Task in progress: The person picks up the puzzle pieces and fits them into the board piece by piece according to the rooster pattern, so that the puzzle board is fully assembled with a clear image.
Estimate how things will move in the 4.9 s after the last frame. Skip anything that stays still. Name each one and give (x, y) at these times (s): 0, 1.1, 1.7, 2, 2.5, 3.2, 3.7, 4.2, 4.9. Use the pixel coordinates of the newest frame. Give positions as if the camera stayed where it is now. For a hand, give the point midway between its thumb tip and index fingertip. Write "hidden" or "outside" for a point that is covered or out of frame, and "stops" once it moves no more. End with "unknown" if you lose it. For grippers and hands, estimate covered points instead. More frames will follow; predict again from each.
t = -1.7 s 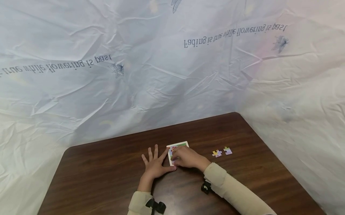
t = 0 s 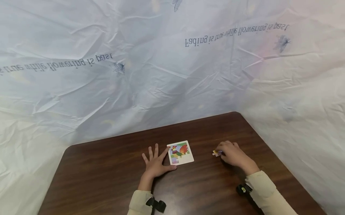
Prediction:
yellow and lavender puzzle piece: (217, 153) (204, 156) (190, 157) (185, 157) (180, 160) stops
green and lavender puzzle piece: (228, 150) (228, 150) (228, 150) (228, 150) (228, 150) (228, 150) (229, 151) (229, 152) (205, 152)
right hand: (219, 156) (205, 158) (192, 159) (186, 160) (181, 163) (180, 161) (214, 151) (229, 154) (205, 155)

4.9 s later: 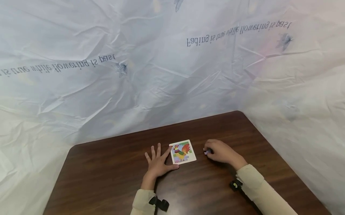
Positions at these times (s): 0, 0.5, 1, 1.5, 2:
green and lavender puzzle piece: (207, 152) (191, 154) (189, 156) stops
right hand: (207, 154) (191, 159) stops

